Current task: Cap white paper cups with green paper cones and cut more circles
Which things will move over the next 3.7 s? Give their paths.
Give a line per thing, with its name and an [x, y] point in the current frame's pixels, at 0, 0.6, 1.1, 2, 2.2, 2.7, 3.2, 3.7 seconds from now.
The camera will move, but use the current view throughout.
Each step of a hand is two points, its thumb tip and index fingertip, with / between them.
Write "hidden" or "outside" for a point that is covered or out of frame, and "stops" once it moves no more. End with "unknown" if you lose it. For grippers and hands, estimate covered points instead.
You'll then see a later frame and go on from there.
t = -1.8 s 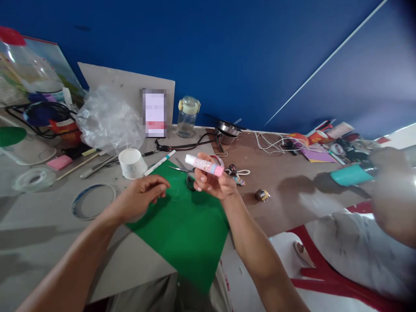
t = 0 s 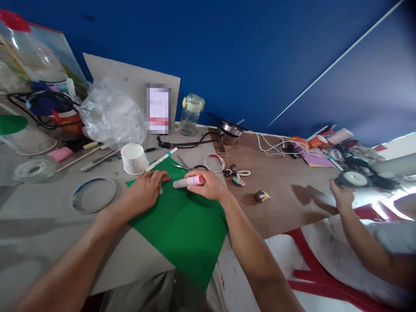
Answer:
left hand: [157, 183]/[167, 177] [165, 188]/[171, 174] stops

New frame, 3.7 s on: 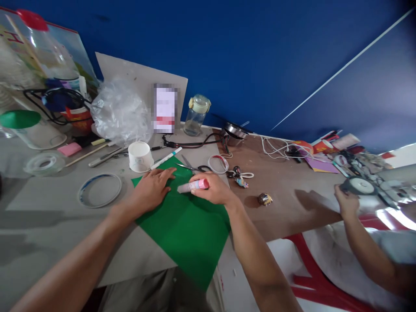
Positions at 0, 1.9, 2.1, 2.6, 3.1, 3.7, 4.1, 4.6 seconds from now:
pink and white glue stick: [193, 186] [213, 148] [208, 150] [203, 154] stops
green paper circle (cone): [176, 188] [175, 187] [175, 187] [175, 187] [175, 187] [175, 189] [177, 181] [179, 173]
left hand: [167, 185]/[175, 171] [167, 181]/[166, 177] [167, 180]/[166, 176] [166, 181]/[165, 178] [164, 180]/[163, 174] [170, 181]/[167, 180] [171, 175]/[165, 172] [175, 175]/[170, 173]
right hand: [189, 190]/[187, 183] [208, 157]/[209, 148] [204, 157]/[205, 151] [199, 161]/[201, 158] [187, 179]/[186, 177] [182, 186]/[180, 178] [188, 175]/[185, 179] [187, 172]/[193, 183]

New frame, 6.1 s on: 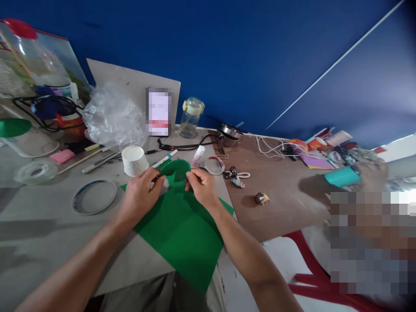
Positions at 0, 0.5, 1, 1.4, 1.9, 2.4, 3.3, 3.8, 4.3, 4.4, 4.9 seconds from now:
green paper circle (cone): [176, 171] [175, 172] [174, 170] [174, 170] [174, 174] [176, 176] [178, 178] [169, 172] [171, 173] [173, 174] [170, 181]
left hand: [163, 177]/[159, 183] [168, 178]/[161, 187] [176, 181]/[171, 184] [178, 180]/[174, 184] [178, 182]/[170, 180] [177, 184]/[170, 189] [178, 186]/[170, 189] [173, 180]/[169, 186] [174, 183]/[169, 188] [176, 184]/[168, 190] [154, 182]/[165, 178]
right hand: [186, 172]/[188, 184] [186, 172]/[186, 183] [185, 172]/[183, 183] [180, 171]/[181, 182] [179, 172]/[181, 182] [174, 179]/[180, 183] [176, 180]/[181, 185] [174, 181]/[178, 177] [174, 182]/[177, 184] [176, 181]/[181, 186] [183, 177]/[178, 176]

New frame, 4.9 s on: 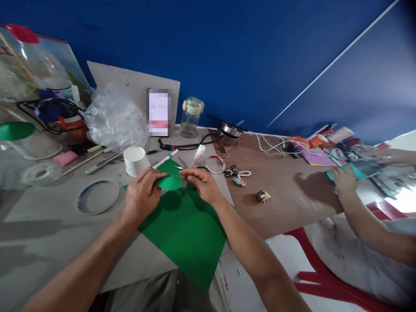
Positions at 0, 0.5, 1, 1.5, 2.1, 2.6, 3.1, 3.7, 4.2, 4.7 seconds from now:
green paper circle (cone): [171, 180] [171, 183] [176, 185] [177, 177] [149, 150] [140, 154] [137, 154] [138, 157] stops
left hand: [155, 181]/[166, 178] [158, 177]/[168, 176] [163, 177]/[170, 178] [134, 160]/[138, 160] [133, 170]/[132, 153] [143, 170]/[137, 156] stops
right hand: [184, 176]/[179, 176] [184, 192]/[175, 165] [169, 197]/[166, 172] [171, 189]/[169, 166] [139, 159]/[139, 139] [131, 162]/[130, 144] [128, 163]/[126, 146] [129, 167]/[130, 143] [128, 167]/[134, 140] [129, 170]/[133, 142]

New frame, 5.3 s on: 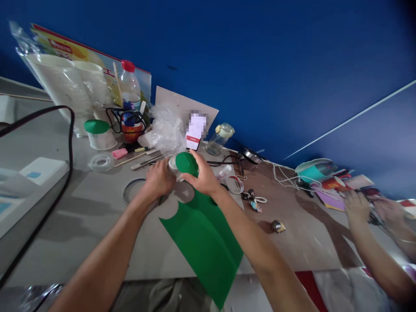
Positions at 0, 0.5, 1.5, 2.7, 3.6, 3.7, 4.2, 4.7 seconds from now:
green paper circle (cone): [187, 164] [204, 177] [205, 184] [202, 188] [204, 186] [206, 188] [184, 182] [182, 181]
left hand: [172, 175]/[171, 160] [199, 175]/[194, 171] [201, 182]/[197, 185] [205, 191]/[197, 193] [204, 189]/[196, 189] [204, 188]/[197, 188] [180, 175]/[176, 175] [180, 178]/[173, 176]
right hand: [179, 174]/[187, 148] [195, 186]/[212, 162] [214, 181]/[210, 182] [205, 186]/[204, 189] [213, 178]/[209, 183] [218, 175]/[215, 181] [220, 174]/[226, 169] [221, 172]/[224, 174]

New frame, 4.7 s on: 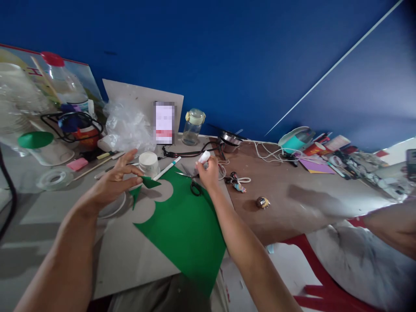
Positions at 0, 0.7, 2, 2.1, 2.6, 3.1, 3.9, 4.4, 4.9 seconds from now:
pink and white glue stick: [203, 159] [168, 179] [212, 169] [210, 174] [204, 177] [209, 173] [207, 169] [194, 172] [194, 172]
green paper circle (cone): [150, 182] [155, 183] [187, 210] [186, 210] [187, 209] stops
white paper cup: [149, 165] [149, 164] [182, 185] stops
left hand: [145, 179]/[141, 178] [150, 180]/[148, 181] [183, 201]/[183, 206] stops
right hand: [198, 162]/[201, 164] [160, 180]/[161, 177] [220, 168]/[204, 154] [219, 171]/[202, 157] [222, 185]/[202, 171] [213, 172]/[199, 167] [211, 167]/[205, 162] [195, 172]/[192, 166] [192, 172]/[192, 168]

